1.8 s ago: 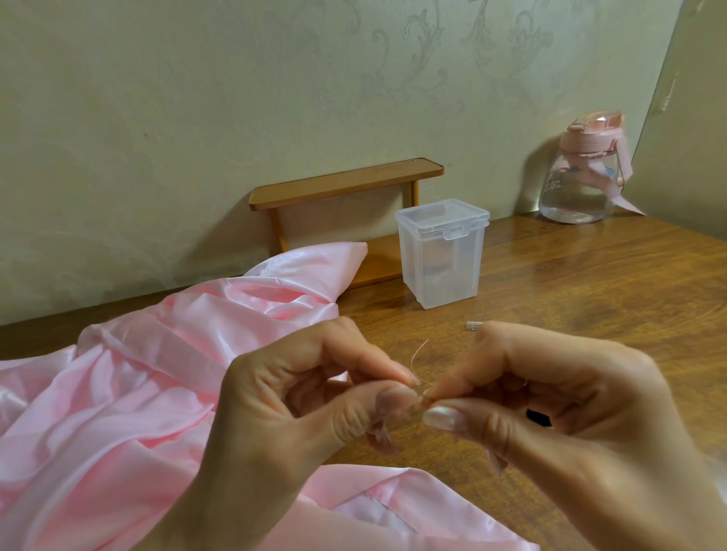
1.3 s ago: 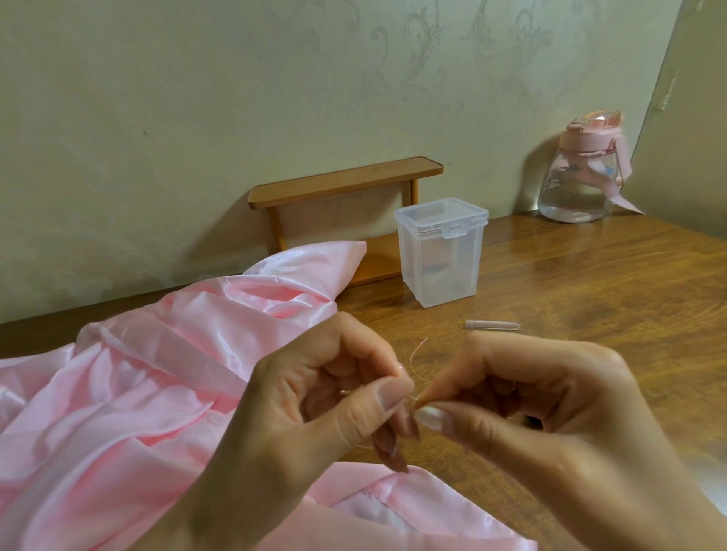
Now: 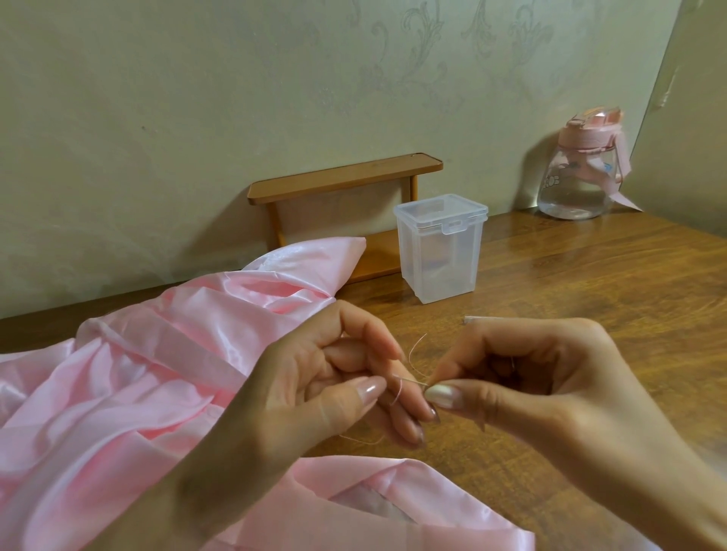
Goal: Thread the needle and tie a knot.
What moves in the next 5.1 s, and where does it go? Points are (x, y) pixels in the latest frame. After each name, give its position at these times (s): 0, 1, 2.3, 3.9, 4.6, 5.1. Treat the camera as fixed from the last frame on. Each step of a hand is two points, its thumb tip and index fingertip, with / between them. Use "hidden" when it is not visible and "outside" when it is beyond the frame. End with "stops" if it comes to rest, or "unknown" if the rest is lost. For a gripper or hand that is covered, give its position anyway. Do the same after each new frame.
sewing needle: (411, 382) (415, 402) (419, 392) (456, 437) (457, 468) (457, 468)
length of pink thread: (396, 393) (405, 399) (352, 338) (223, 266) (343, 399) (349, 396)
left hand: (377, 385)/(398, 369) (402, 391)/(394, 403) (283, 277)/(297, 280) (143, 209)/(154, 209) (339, 320)/(347, 321) (343, 322)/(341, 327)
right hand: (423, 424)/(438, 426) (420, 442)/(431, 446) (433, 415)/(442, 419) (461, 442)/(477, 450) (339, 341)/(317, 299) (366, 328)/(352, 328)

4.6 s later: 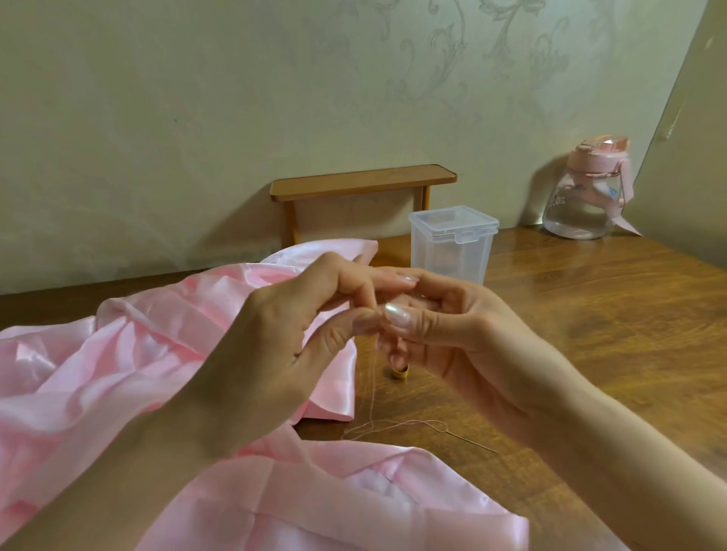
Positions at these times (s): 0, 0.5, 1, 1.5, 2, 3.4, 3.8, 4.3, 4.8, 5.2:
length of pink thread: (373, 381) (374, 380) (383, 401) (395, 403) (391, 407) (401, 406) (371, 318) (354, 306) (268, 250) (265, 251)
left hand: (374, 310)/(380, 312) (372, 314)/(368, 319) (381, 312)/(378, 318) (379, 308)/(377, 313) (381, 315)/(378, 318) (381, 331)/(373, 332) (348, 298)/(341, 300) (227, 225)/(212, 236) (124, 153)/(138, 172) (102, 148)/(112, 159)
right hand: (372, 329)/(349, 291) (394, 320)/(380, 320) (356, 353)/(375, 315) (380, 345)/(375, 317) (382, 346)/(368, 331) (395, 345)/(379, 339) (394, 339)/(390, 339) (408, 339)/(404, 343) (417, 345)/(419, 350) (426, 365)/(428, 362)

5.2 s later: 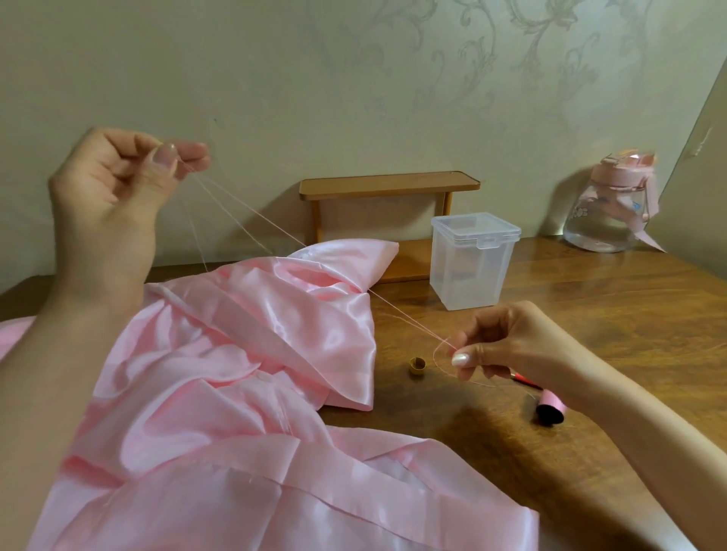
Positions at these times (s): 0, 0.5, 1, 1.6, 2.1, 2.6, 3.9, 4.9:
length of pink thread: (304, 245) (405, 420) (419, 385) (413, 309) (409, 319) (414, 323) (427, 392) (418, 382)
left hand: (171, 146)/(176, 156) (352, 271)/(352, 275) (421, 325)/(419, 330) (376, 271)/(380, 271) (361, 253)/(363, 253) (362, 254)/(365, 252) (422, 315)/(418, 320) (414, 306)/(410, 311)
right hand: (447, 361)/(448, 359) (463, 419)/(457, 405) (424, 333)/(406, 328) (438, 341)/(441, 350) (429, 361)/(441, 368) (430, 362)/(441, 365) (421, 372)/(426, 371) (422, 374)/(438, 378)

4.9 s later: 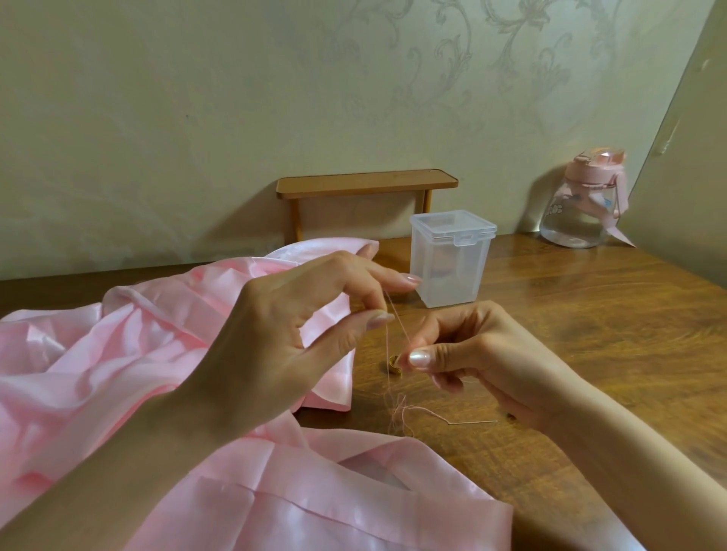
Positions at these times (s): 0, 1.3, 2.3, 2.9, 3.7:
length of pink thread: (390, 381) (398, 405) (399, 405) (397, 405) (401, 398)
left hand: (383, 304)/(381, 310) (395, 315)/(398, 318) (402, 322)/(418, 311) (412, 315)/(417, 316) (404, 308)/(410, 324)
right hand: (395, 373)/(411, 376) (390, 364)/(389, 364) (388, 370)/(403, 366) (393, 361)/(402, 365) (400, 344)/(400, 349)

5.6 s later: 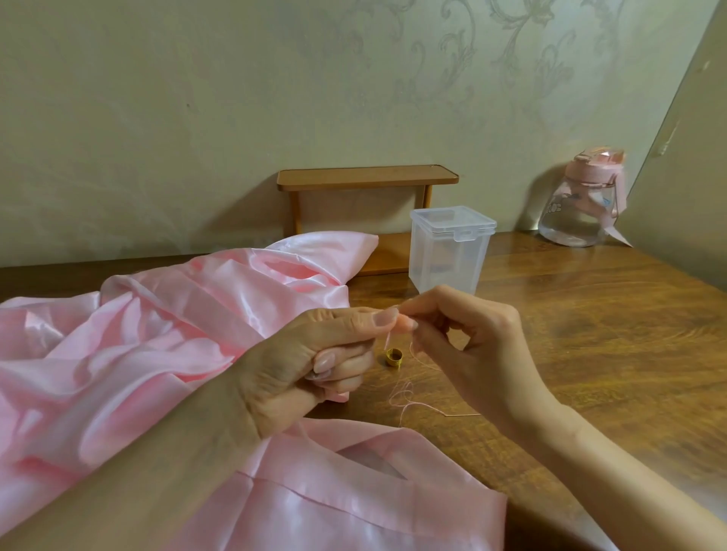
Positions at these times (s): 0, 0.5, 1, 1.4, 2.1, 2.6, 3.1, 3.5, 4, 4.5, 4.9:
length of pink thread: (401, 392) (402, 396) (403, 385) (386, 339) (390, 380) (386, 384) (385, 383) (383, 393) (398, 378) (379, 338) (404, 413)
left hand: (389, 329)/(398, 339) (388, 318)/(399, 317) (389, 335)/(378, 344) (384, 345)/(366, 354) (371, 349)/(350, 345) (386, 352)/(356, 348) (399, 364)/(361, 350) (415, 379)/(383, 337) (364, 337)/(371, 345) (337, 317)/(342, 325) (405, 357)/(399, 344)
right hand: (397, 320)/(391, 315) (373, 349)/(370, 343) (394, 342)/(394, 352) (390, 335)/(395, 336) (387, 338)/(384, 344) (387, 340)/(388, 346) (390, 339)/(388, 339) (387, 347)/(389, 346) (399, 345)/(407, 350) (409, 351)/(401, 353) (399, 346)/(400, 348)

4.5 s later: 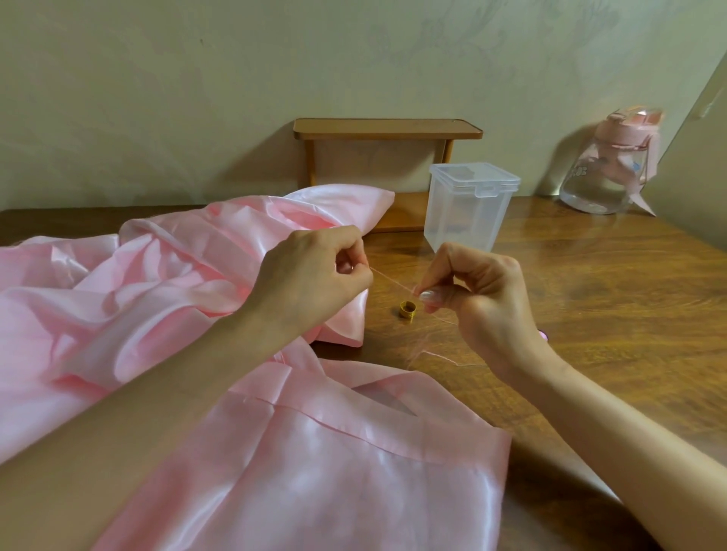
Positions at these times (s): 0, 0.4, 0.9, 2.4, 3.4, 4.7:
sewing needle: (473, 366) (473, 366) (473, 366) (473, 366) (490, 215) (524, 247)
length of pink thread: (398, 284) (419, 355) (416, 324) (404, 246) (401, 224) (406, 252)
left hand: (356, 263)/(362, 270) (425, 300)/(418, 291) (407, 290)/(416, 308) (354, 213)/(344, 223) (219, 195)/(231, 200) (274, 201)/(274, 210)
right hand: (428, 298)/(422, 296) (417, 294)/(418, 295) (418, 283)/(427, 286) (430, 263)/(425, 275) (496, 213)/(494, 220) (529, 250)/(527, 252)

